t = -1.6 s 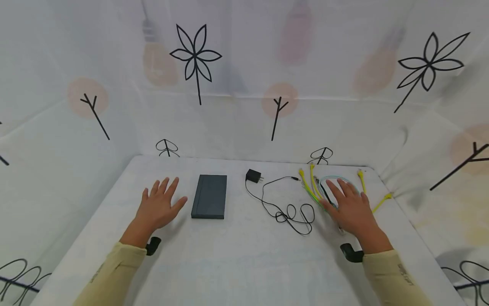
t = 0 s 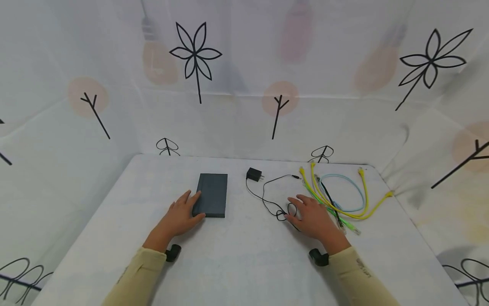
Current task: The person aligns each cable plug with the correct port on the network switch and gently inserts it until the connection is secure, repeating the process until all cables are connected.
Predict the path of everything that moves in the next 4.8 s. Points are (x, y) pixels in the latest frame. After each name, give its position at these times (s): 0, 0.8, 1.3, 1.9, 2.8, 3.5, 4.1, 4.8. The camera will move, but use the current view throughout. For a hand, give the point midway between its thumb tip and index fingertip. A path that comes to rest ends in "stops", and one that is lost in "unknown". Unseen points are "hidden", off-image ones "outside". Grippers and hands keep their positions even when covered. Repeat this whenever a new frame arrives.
left hand: (208, 204) (218, 208) (220, 210) (225, 213) stops
right hand: (295, 209) (289, 214) (290, 215) (289, 210) (288, 166) (287, 128) (277, 102) (257, 63)

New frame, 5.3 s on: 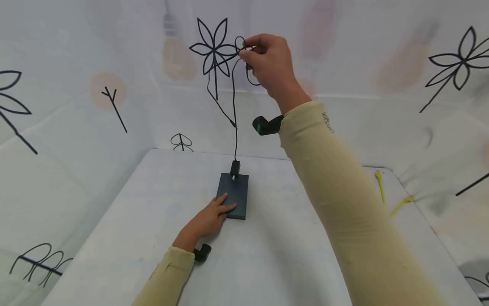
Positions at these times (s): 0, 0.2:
right hand: (248, 47) (237, 48)

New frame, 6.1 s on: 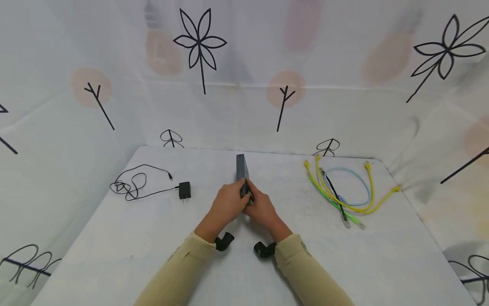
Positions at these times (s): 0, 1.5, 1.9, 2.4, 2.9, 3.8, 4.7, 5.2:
left hand: (254, 188) (258, 189) (256, 186) (229, 172) (207, 166) (179, 168) (173, 174) (171, 178)

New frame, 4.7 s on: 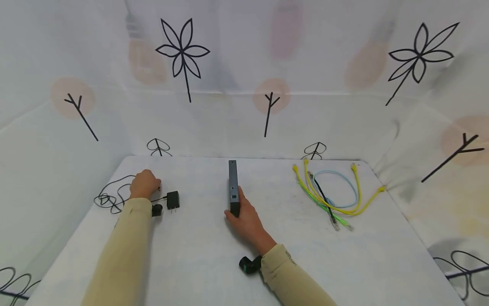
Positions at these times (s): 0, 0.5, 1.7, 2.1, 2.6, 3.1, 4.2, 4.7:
left hand: (160, 184) (158, 187) (170, 176) (174, 175) (184, 176) (197, 179) (225, 184) (237, 187)

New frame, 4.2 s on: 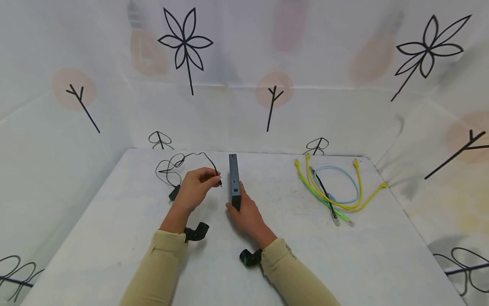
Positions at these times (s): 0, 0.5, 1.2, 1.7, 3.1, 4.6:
left hand: (226, 178) (238, 181) (243, 182) (244, 182) (245, 186) (239, 186)

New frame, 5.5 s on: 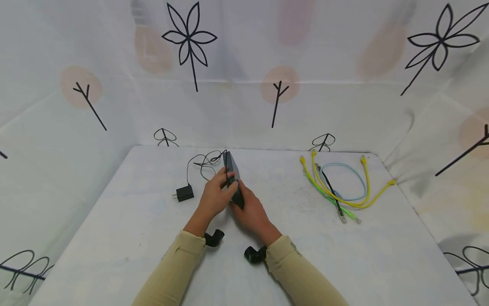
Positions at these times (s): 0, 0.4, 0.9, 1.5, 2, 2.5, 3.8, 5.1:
dark gray network switch: (234, 178) (232, 177) (233, 177) (239, 177) (245, 178) (247, 182) (250, 188) (250, 189)
left hand: (243, 177) (239, 177) (231, 177) (231, 177) (235, 180) (240, 188) (243, 192) (212, 176)
right hand: (242, 191) (241, 191) (247, 185) (259, 181) (265, 178) (267, 180) (269, 187) (269, 188)

